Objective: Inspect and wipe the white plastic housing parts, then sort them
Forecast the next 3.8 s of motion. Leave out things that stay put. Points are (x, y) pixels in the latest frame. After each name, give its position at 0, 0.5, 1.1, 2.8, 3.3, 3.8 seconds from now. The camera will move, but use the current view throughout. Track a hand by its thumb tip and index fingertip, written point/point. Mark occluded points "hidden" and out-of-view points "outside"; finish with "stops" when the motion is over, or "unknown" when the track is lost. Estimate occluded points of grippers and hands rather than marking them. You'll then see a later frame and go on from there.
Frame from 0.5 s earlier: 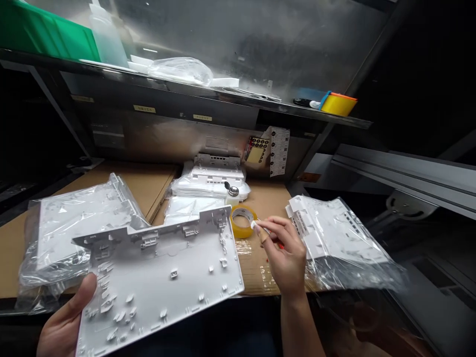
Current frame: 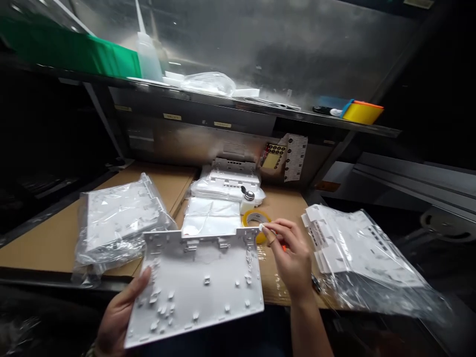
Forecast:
white plastic housing: (188, 282) (201, 291) (204, 263) hidden hidden (215, 311)
red air blow gun: (285, 248) (285, 248) (285, 248) hidden (286, 267) (293, 247)
small white wipe: (262, 227) (198, 236) hidden hidden hidden hidden
right hand: (271, 233)/(267, 227) (212, 244)/(201, 234) (254, 226)/(253, 224) unknown

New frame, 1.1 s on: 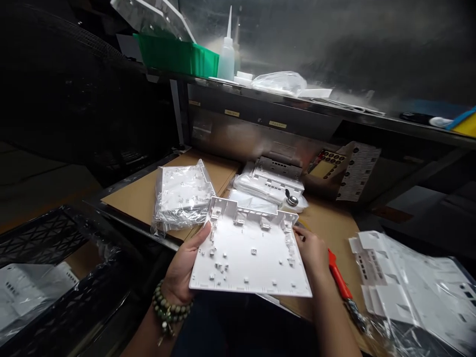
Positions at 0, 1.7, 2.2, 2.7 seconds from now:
white plastic housing: (249, 250) hidden hidden (251, 297)
red air blow gun: (337, 275) hidden (334, 285) (345, 268)

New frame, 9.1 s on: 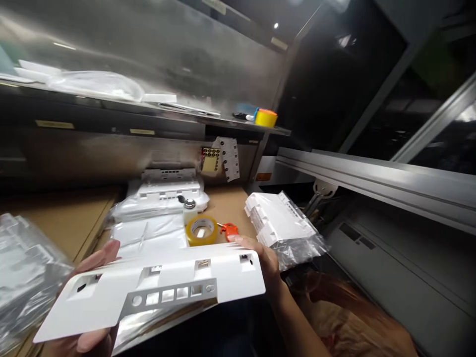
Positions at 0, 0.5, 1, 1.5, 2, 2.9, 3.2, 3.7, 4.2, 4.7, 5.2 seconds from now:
white plastic housing: (156, 286) (173, 293) (182, 286) (166, 285) (162, 294) (179, 302) (172, 303) (137, 307) (114, 293) (119, 285) (120, 288)
right hand: (241, 259)/(240, 240) (234, 268)/(231, 250) (247, 271)/(238, 260) (242, 280)/(232, 265) (237, 290)/(227, 269) (233, 286)/(229, 276) (225, 287)/(221, 270) (201, 279)/(185, 275) (197, 236)/(195, 235) outside outside

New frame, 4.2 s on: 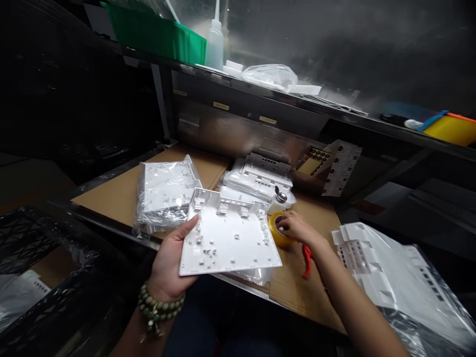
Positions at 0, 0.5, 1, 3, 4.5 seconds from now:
white plastic housing: (231, 236) (238, 233) (239, 236) (225, 266) (246, 270)
small white wipe: hidden (213, 273) (207, 275) (305, 233) (291, 214)
left hand: (199, 221)/(216, 218) (217, 220)/(238, 217) (216, 221)/(237, 214) (187, 246)/(202, 232) (238, 252)/(223, 227)
right hand: (279, 229)/(277, 228) (222, 280)/(215, 267) (216, 288)/(209, 273) (318, 241)/(313, 232) (292, 220)/(292, 214)

